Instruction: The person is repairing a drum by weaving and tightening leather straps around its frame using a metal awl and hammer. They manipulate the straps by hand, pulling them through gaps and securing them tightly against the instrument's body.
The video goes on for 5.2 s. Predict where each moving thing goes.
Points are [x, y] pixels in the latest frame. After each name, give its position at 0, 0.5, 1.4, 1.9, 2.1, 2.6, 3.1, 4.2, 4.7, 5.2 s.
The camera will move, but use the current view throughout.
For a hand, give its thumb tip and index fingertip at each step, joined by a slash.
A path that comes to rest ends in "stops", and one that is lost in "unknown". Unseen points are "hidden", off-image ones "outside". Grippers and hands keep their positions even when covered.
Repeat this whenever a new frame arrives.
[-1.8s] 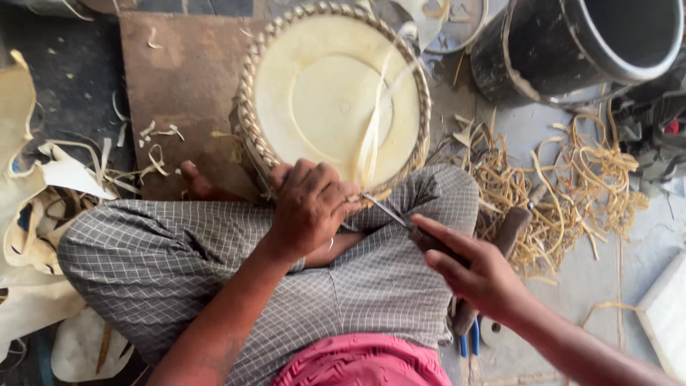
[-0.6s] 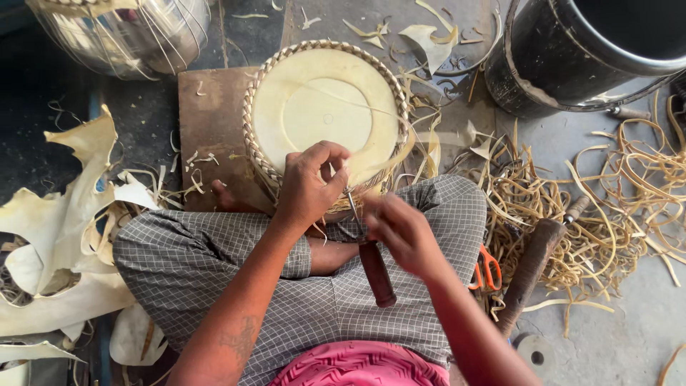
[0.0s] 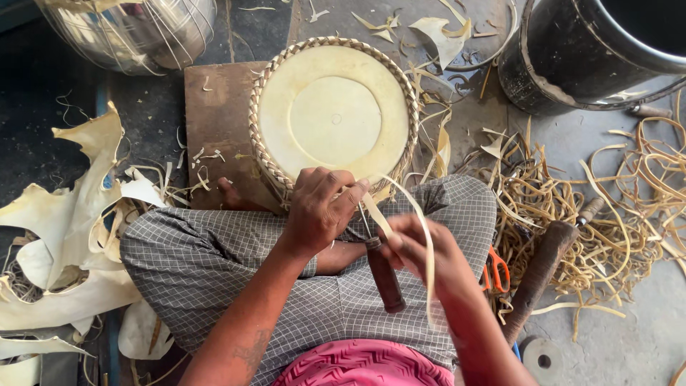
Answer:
wooden-handled metal awl: [378, 259] [378, 259] [374, 247] [374, 248] [374, 249] [377, 260] hidden [361, 247] [361, 247] [399, 142]
shorter pale leather strap: [376, 213] [349, 185] [342, 137] [345, 135] [346, 137] [360, 158] [364, 203] [401, 259] [378, 231] [378, 231]
left hand: [359, 197]/[367, 183] [383, 239]/[372, 231] [347, 176]/[331, 175] [350, 178]/[335, 181] [349, 178]/[336, 180] [365, 193]/[357, 191] [352, 190]/[344, 188] [343, 202]/[342, 193] [353, 211]/[346, 196] [368, 210]/[353, 200]
right hand: [395, 239]/[387, 235] [393, 243]/[381, 227] [372, 264]/[377, 225] [369, 259]/[364, 230] [368, 259]/[363, 232] [364, 255]/[357, 237] [389, 270]/[377, 261] [460, 255]/[440, 281] [388, 262]/[380, 243] [465, 151]/[482, 139]

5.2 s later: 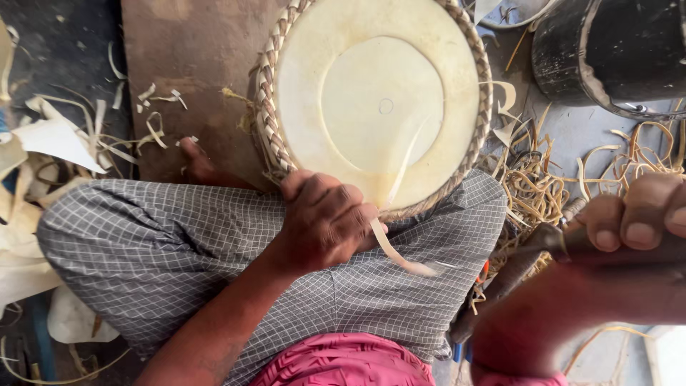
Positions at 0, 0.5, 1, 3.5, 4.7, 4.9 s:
hide-topped drum with braided rim: [373, 107] [374, 106] [371, 104] [360, 131] [374, 127] [378, 125]
wooden-handled metal awl: [563, 244] [441, 175] [472, 278] hidden [377, 273] [379, 274]
longer pale leather strap: [413, 145] [413, 145] [413, 145] [406, 161] [421, 129] [406, 106]
left hand: [388, 229]/[371, 214] [393, 223]/[374, 216] [383, 219]/[383, 207] [419, 210]/[414, 182] [361, 199]/[345, 203] [363, 202]/[348, 207]
right hand: [572, 211]/[597, 198] [515, 212]/[520, 211] [499, 326]/[484, 271] [380, 194]/[372, 183] [384, 283]/[389, 245] [375, 294]/[369, 247]

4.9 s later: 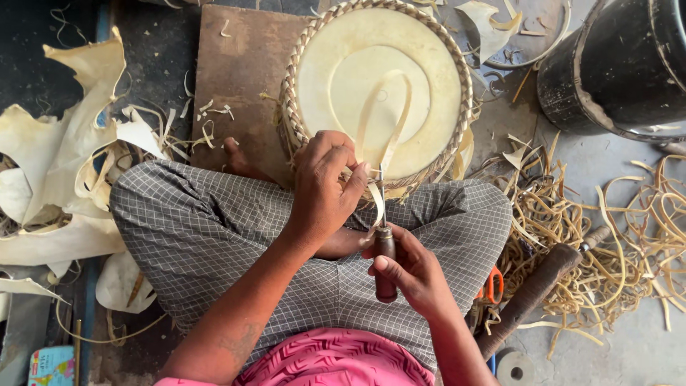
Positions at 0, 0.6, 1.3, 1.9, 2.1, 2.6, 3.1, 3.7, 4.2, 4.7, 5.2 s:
hide-topped drum with braided rim: [377, 99] [371, 102] [362, 97] [374, 95] [369, 100] [365, 97] [376, 98] [369, 99] [359, 85] [402, 102] [365, 73]
wooden-handled metal awl: [384, 247] [383, 250] [369, 247] [356, 245] [352, 244] [352, 244] [352, 244] [352, 244] [377, 217] [404, 188] [433, 156]
longer pale leather strap: [397, 77] [410, 87] [411, 107] [407, 116] [407, 116] [498, 227] [429, 109] stops
shorter pale leather strap: [378, 207] [378, 207] [378, 207] [378, 207] [378, 207] [378, 207] [368, 211] [409, 221] [403, 158] [398, 87] [391, 8]
left hand: [366, 168]/[353, 169] [363, 168]/[352, 167] [376, 172]/[366, 168] [369, 175]/[369, 172] [367, 173]/[367, 171] [363, 172]/[362, 159] [365, 188]/[366, 179] [370, 181]/[367, 170] [387, 51]/[374, 43] [380, 41]/[367, 43] [380, 47]/[368, 55]
right hand: [377, 259]/[377, 225] [378, 262]/[374, 230] [469, 305]/[466, 265] [357, 282]/[345, 262] [407, 220]/[404, 219] [435, 240]/[435, 247] [391, 209]/[389, 211] [406, 210]/[394, 217] [294, 148]/[280, 167] [404, 173]/[398, 158] [438, 186]/[448, 155]

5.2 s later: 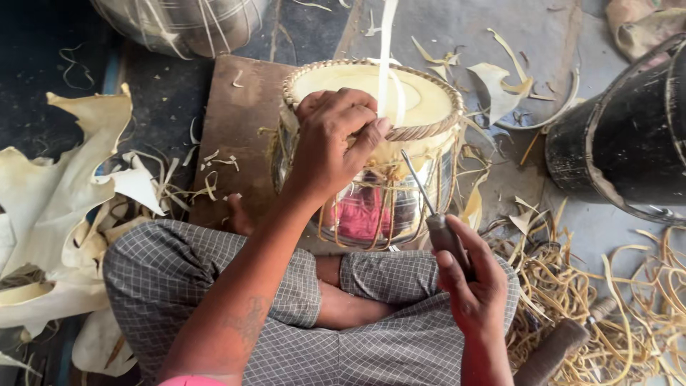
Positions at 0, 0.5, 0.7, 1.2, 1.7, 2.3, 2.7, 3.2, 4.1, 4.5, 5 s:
hide-topped drum with braided rim: [372, 145] [368, 142] [372, 144] [369, 180] [379, 196] [383, 205] [380, 199] [381, 198] [382, 170] [386, 159] [381, 178]
wooden-handled metal awl: [439, 227] [435, 210] [420, 214] [398, 267] [391, 324] [391, 324] [391, 324] [391, 324] [403, 266] [380, 287] [358, 306]
shorter pale leather strap: [399, 96] [399, 96] [399, 96] [399, 96] [414, 296] [391, 249] [393, 244] [384, 241] [390, 176] [394, 221] [400, 281]
left hand: [387, 123]/[375, 128] [389, 121]/[379, 126] [392, 126]/[382, 130] [388, 200]/[378, 195] [394, 265]/[394, 263] [406, 292]/[390, 264] [396, 269]/[384, 263] [391, 268]/[382, 261] [415, 216]/[406, 199] [401, 214]/[389, 209] [386, 269]/[392, 250]
right hand: [444, 256]/[455, 222] [444, 231]/[445, 198] [431, 231]/[431, 199] [382, 274]/[408, 246] [434, 306]/[419, 295] [417, 274]/[406, 258] [416, 273]/[438, 242] [412, 297]/[419, 277] [396, 279]/[411, 246] [398, 331]/[391, 321] [389, 275]/[403, 271]

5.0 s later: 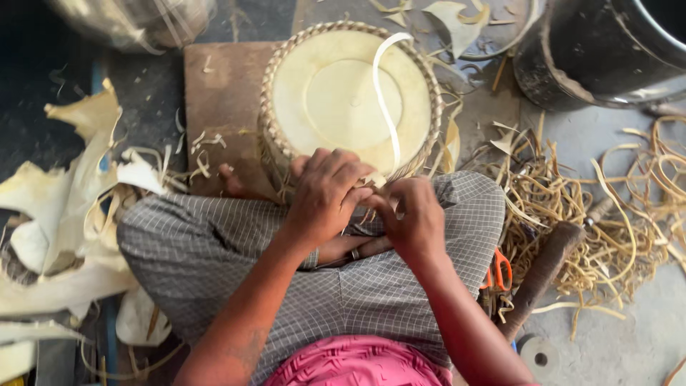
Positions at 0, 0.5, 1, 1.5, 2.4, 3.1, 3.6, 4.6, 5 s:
hide-topped drum with braided rim: [350, 109] [345, 102] [359, 96] [354, 69] [352, 60] [353, 60] [352, 65] [342, 114] [340, 115]
wooden-handled metal awl: [364, 251] [364, 251] [377, 256] [412, 171] [411, 172] [409, 170] [387, 176] [373, 221] [373, 221]
longer pale leather strap: [378, 86] [378, 86] [378, 86] [378, 86] [378, 86] [378, 86] [378, 86] [413, 268] [345, 167]
shorter pale leather strap: [374, 182] [382, 218] [418, 181] stops
left hand: [371, 191]/[371, 171] [363, 184]/[369, 166] [374, 137]/[374, 121] [377, 107]/[360, 77] [385, 112]/[362, 79] [385, 114]/[361, 79] [386, 116]/[361, 103] [356, 173]/[355, 169] [372, 220]/[365, 202]
right hand: [378, 202]/[389, 196] [392, 231]/[398, 234] [377, 268]/[375, 243] [412, 185]/[418, 154] [413, 186]/[419, 155] [406, 184]/[419, 150] [378, 187]/[396, 153] [458, 278]/[446, 271] [391, 218]/[389, 215]

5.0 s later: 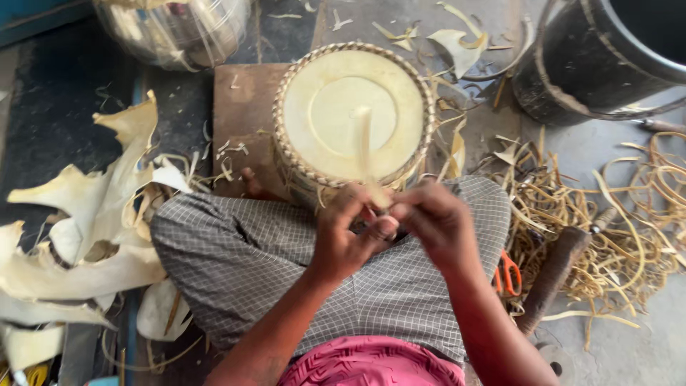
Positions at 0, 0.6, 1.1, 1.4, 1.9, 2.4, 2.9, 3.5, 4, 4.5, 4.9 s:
hide-topped drum with braided rim: [353, 120] [353, 120] [359, 118] [361, 118] [358, 119] [348, 111] [361, 106] [357, 117] [355, 127] stops
wooden-handled metal awl: [389, 220] [389, 220] [389, 220] [389, 220] [389, 220] [376, 219] [397, 197] [411, 235] [395, 249] stops
longer pale leather strap: [366, 145] [391, 149] [355, 139] [354, 138] [351, 140] [336, 123] [352, 140] [369, 158] [374, 184] [408, 231] [373, 204]
left hand: [387, 211]/[381, 196] [401, 218]/[398, 209] [377, 184]/[376, 176] [370, 182]/[371, 175] [372, 182]/[370, 177] [371, 171]/[359, 175] [372, 150]/[367, 145] [379, 185]/[373, 180] [377, 206]/[375, 198] [380, 213]/[381, 206] [374, 213]/[369, 196]
right hand: [404, 211]/[403, 210] [408, 216]/[419, 196] [413, 235]/[410, 229] [411, 245]/[406, 237] [404, 245]/[398, 239] [373, 241]/[376, 210] [381, 212]/[393, 181] [378, 263]/[366, 256] [397, 215]/[401, 205] [432, 269]/[442, 273] [381, 219]/[387, 215]

